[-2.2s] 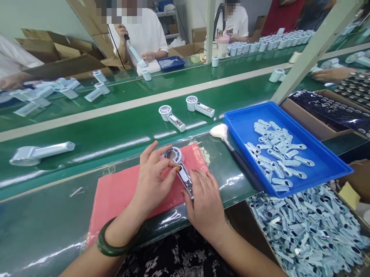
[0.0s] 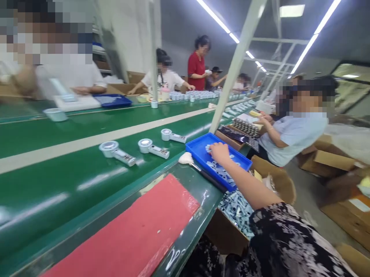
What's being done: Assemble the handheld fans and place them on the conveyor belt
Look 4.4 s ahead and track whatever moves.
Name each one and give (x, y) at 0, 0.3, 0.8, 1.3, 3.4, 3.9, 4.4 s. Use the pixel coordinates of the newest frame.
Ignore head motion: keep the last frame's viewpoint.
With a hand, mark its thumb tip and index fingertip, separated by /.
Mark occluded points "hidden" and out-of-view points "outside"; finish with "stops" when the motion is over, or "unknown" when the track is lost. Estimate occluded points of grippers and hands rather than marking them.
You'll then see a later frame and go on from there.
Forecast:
light blue handheld fan: hidden (128, 240) outside outside (115, 263) (147, 243) (138, 272)
small light blue handle cover: hidden (181, 167) (133, 244) (130, 255) (119, 252) (130, 255) (141, 259)
right hand: (208, 149)/(209, 150) (182, 170)/(179, 163) (136, 247)/(138, 239) (139, 247)/(137, 249) (128, 249)/(125, 246) (131, 267)/(124, 243) (141, 269)/(129, 252)

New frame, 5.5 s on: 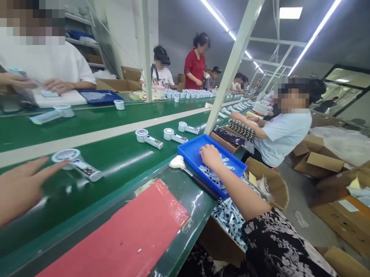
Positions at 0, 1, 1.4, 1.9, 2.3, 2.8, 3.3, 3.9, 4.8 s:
light blue handheld fan: hidden hidden (112, 262) (100, 273) outside outside (99, 275) outside outside
small light blue handle cover: hidden (153, 221) (130, 240) (114, 258) (126, 266) (115, 270) (117, 259) (95, 275) hidden
right hand: (202, 153)/(201, 151) (161, 221)/(160, 217) (142, 242)/(142, 239) (122, 250)/(128, 250) (123, 275)/(112, 263) (123, 259)/(112, 260) (121, 259)/(115, 254) (102, 273)/(99, 275) outside

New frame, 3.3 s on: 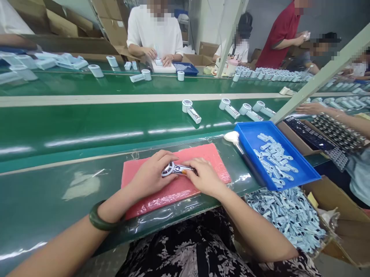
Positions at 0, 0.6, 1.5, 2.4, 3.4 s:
light blue handheld fan: (175, 169) (170, 170) (171, 176) (173, 173) (173, 174)
small light blue handle cover: (182, 169) (174, 167) hidden (177, 170) (176, 170)

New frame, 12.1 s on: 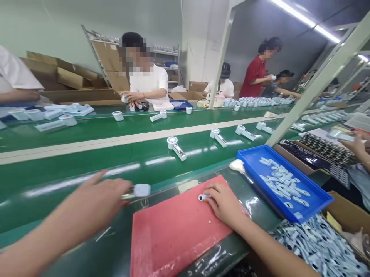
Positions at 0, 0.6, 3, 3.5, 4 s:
light blue handheld fan: (133, 192) (187, 208) (161, 147) stops
small light blue handle cover: (204, 197) (203, 207) hidden hidden hidden
small light blue handle cover: hidden hidden hidden (219, 181) (223, 192)
left hand: (123, 198)/(126, 198) (200, 220)/(196, 200) unknown
right hand: (208, 196)/(202, 195) (209, 206)/(206, 205) (258, 160)/(262, 159) (222, 179)/(221, 176) (227, 196)/(226, 192)

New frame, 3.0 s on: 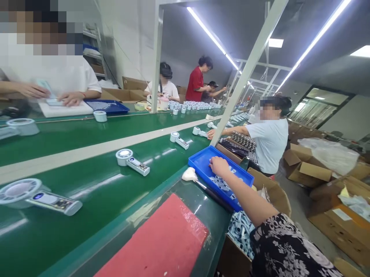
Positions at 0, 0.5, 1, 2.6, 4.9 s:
light blue handheld fan: hidden hidden (149, 270) outside hidden
small light blue handle cover: hidden (173, 209) (179, 222) outside hidden
right hand: (208, 165)/(210, 162) (175, 206)/(174, 202) (184, 224)/(182, 219) outside/(149, 276) (202, 165)/(199, 162)

